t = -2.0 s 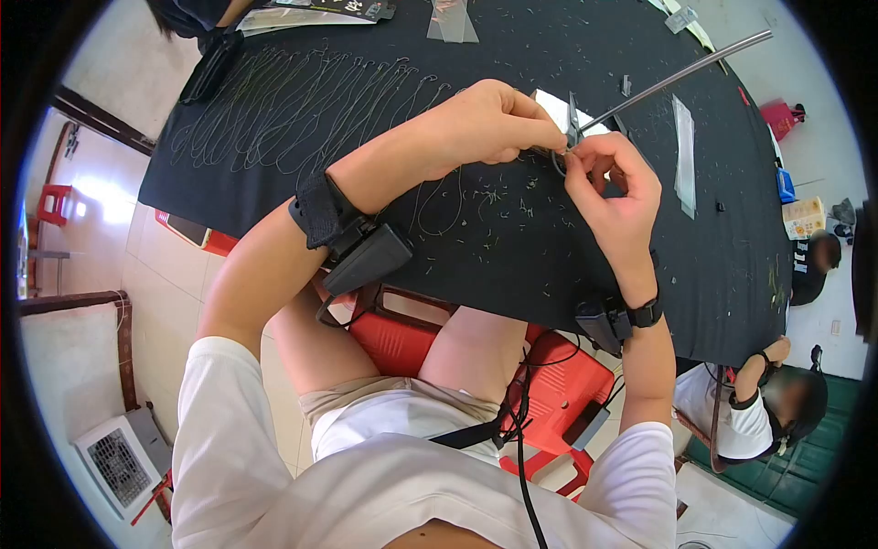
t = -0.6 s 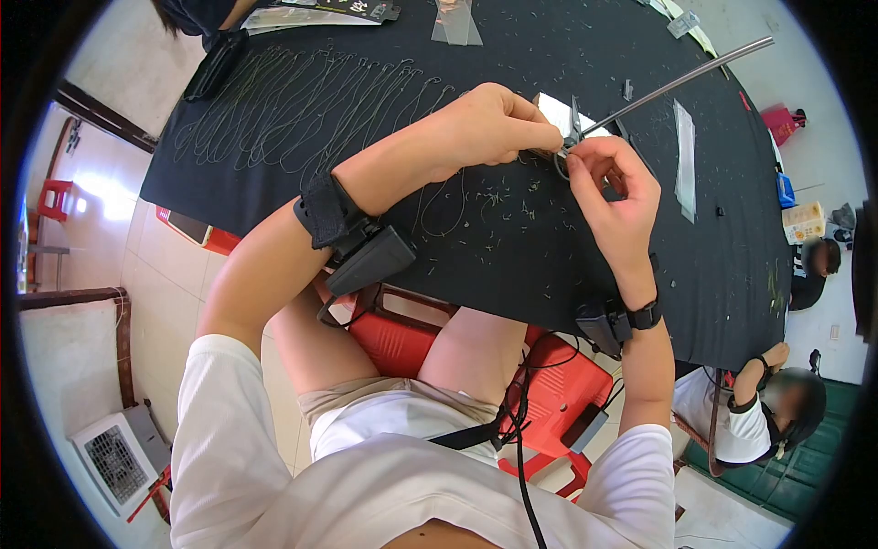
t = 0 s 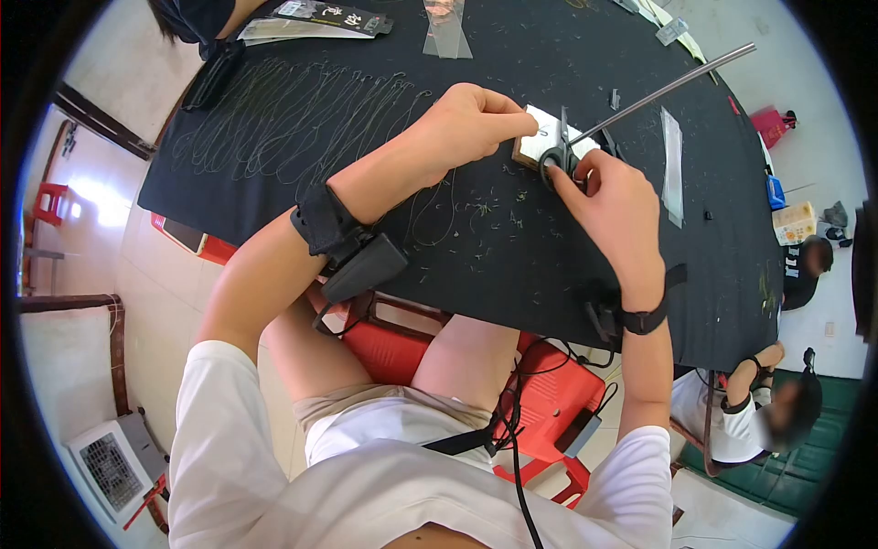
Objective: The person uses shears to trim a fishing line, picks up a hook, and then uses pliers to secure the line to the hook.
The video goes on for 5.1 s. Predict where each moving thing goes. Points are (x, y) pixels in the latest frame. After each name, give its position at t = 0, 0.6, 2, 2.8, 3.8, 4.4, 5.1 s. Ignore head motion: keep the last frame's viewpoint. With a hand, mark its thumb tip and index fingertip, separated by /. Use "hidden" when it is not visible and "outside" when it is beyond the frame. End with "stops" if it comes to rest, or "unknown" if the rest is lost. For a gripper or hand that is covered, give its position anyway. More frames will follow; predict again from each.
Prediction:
black scissors: (564, 148) (600, 126) (576, 179) (555, 150) (551, 153) (550, 155) (550, 160)
green fishing line with hooks: (540, 132) (506, 71) (521, 80) (523, 89) (527, 92) stops
left hand: (530, 126)/(529, 131) (496, 68)/(500, 79) (509, 77)/(514, 85) (515, 86)/(516, 92) (520, 89)/(518, 93) (519, 96)/(516, 98) (523, 97)/(519, 100)
right hand: (563, 173)/(587, 182) (598, 155)/(591, 148) (555, 195)/(579, 184) (555, 188)/(584, 188) (552, 188)/(581, 195) (552, 191)/(581, 198) (549, 193)/(574, 202)

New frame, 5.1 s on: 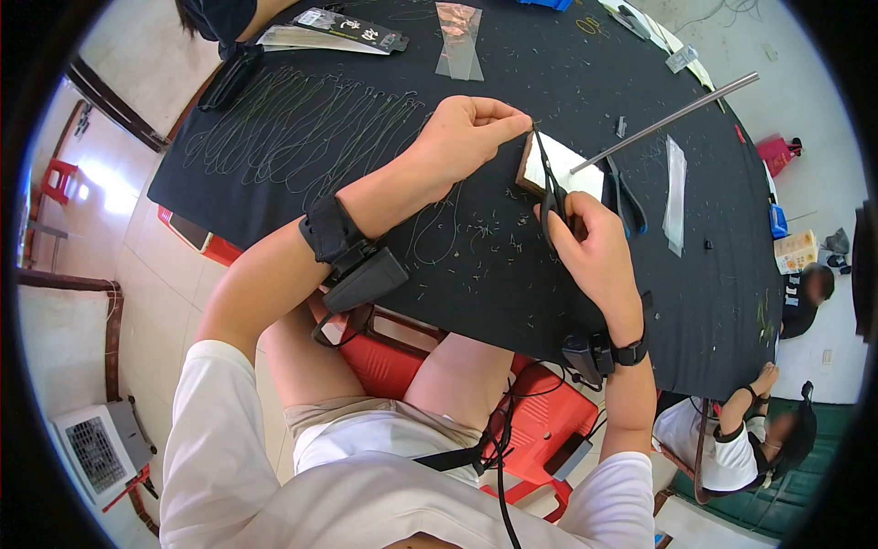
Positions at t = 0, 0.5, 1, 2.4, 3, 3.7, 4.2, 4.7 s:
black scissors: (551, 185) (552, 183) (553, 185) (580, 178) (575, 186) (558, 196) (544, 217) (544, 217)
green fishing line with hooks: (535, 124) (534, 123) (538, 119) (555, 142) (551, 148) (521, 97) (559, 167) (564, 190)
left hand: (528, 123)/(525, 125) (528, 121)/(526, 124) (528, 118)/(529, 121) (543, 131)/(546, 137) (542, 140)/(544, 152) (506, 86)/(514, 95) (550, 156)/(551, 160) (557, 178)/(558, 182)
right hand: (549, 218)/(573, 228) (551, 218)/(573, 229) (547, 219)/(565, 231) (566, 197)/(580, 208) (583, 212)/(601, 203) (559, 232)/(594, 195) (568, 212)/(584, 193) (568, 203)/(575, 197)

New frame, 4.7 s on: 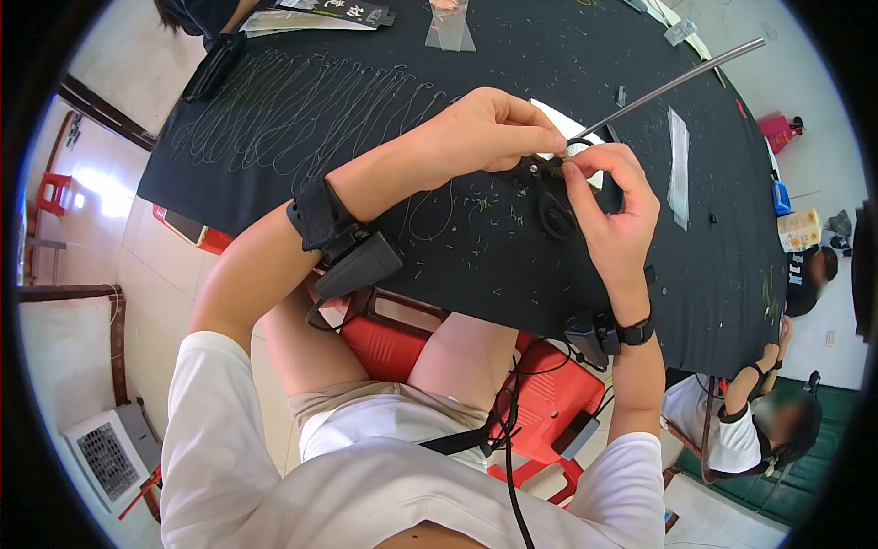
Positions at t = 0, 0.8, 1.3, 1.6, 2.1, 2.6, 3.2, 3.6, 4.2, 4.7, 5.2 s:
green fishing line with hooks: (565, 158) (562, 158) (563, 164) (562, 168) (564, 168) (560, 170) (565, 171) (559, 170) (561, 170) (558, 148) (344, 258)
left hand: (557, 145)/(559, 151) (552, 141)/(554, 149) (553, 161)/(550, 159) (544, 174)/(544, 168) (547, 168)/(547, 165) (552, 162)/(550, 166) (552, 163)/(549, 166) (544, 175)/(546, 170) (550, 170)/(552, 169) (550, 94)/(553, 108) (302, 260)/(308, 261)

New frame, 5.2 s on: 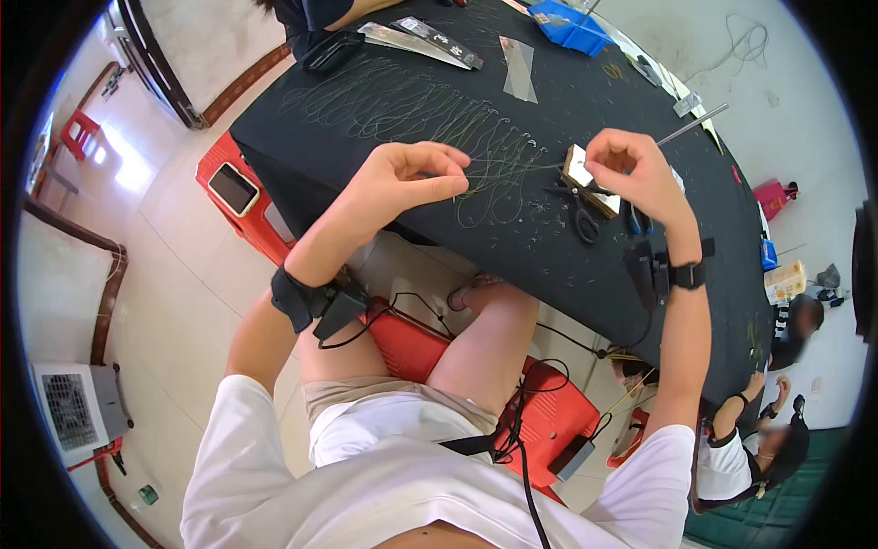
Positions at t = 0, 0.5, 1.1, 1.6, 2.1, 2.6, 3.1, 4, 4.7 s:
green fishing line with hooks: (525, 169) (450, 122) (468, 129) (470, 131) (474, 132) hidden hidden hidden hidden
thin green fishing line: hidden hidden hidden hidden hidden hidden hidden (713, 309) (742, 303)
left hand: (461, 184)/(457, 190) (402, 161)/(403, 153) (439, 164)/(438, 157) (441, 167)/(439, 159) (441, 177)/(443, 164) (439, 188)/(445, 176) (476, 186)/(481, 174) (466, 171)/(473, 159) (482, 175)/(486, 166)
right hand: (592, 164)/(594, 165) (524, 104)/(529, 111) (509, 111)/(514, 114) (507, 111)/(514, 113) (520, 103)/(522, 107) (608, 239)/(601, 237) (695, 332)/(689, 331) (716, 315)/(715, 310) (747, 299)/(746, 299)

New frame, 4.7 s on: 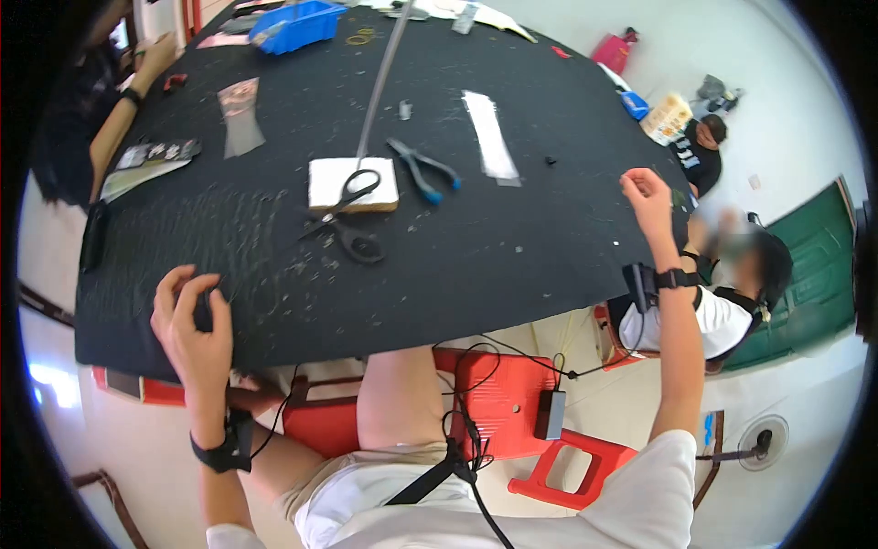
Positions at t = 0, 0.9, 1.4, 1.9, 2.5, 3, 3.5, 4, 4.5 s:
thin green fishing line: (621, 185) (376, 233) (358, 166) (327, 157) (299, 145) (295, 145) (297, 148) (291, 145) (289, 152)
left hand: (209, 297)/(207, 285) (354, 258)/(365, 233) (338, 200)/(358, 233) (302, 161)/(347, 178) (291, 155)/(335, 158) (291, 150)/(336, 159) (293, 146)/(337, 162) (293, 150)/(333, 162) (289, 159)/(332, 164)
right hand: (625, 178)/(624, 178) (380, 203)/(368, 186) (386, 141)/(376, 130) (345, 192)/(331, 184) (598, 199)/(576, 158) (612, 218)/(596, 182) (596, 239)/(592, 207) (556, 213)/(545, 186) (424, 154)/(409, 144)

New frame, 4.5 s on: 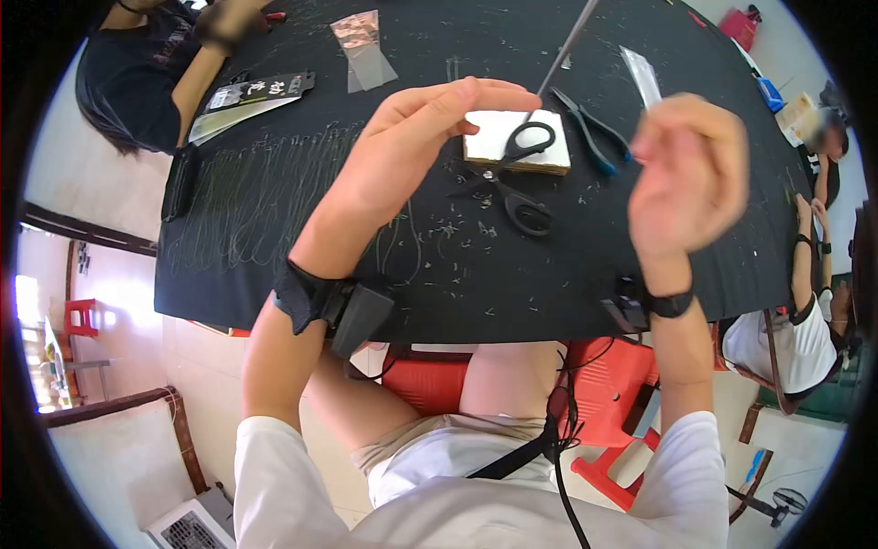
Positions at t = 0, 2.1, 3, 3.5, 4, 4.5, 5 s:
thin green fishing line: (468, 80) hidden hidden hidden (531, 133) (531, 125) (530, 135)

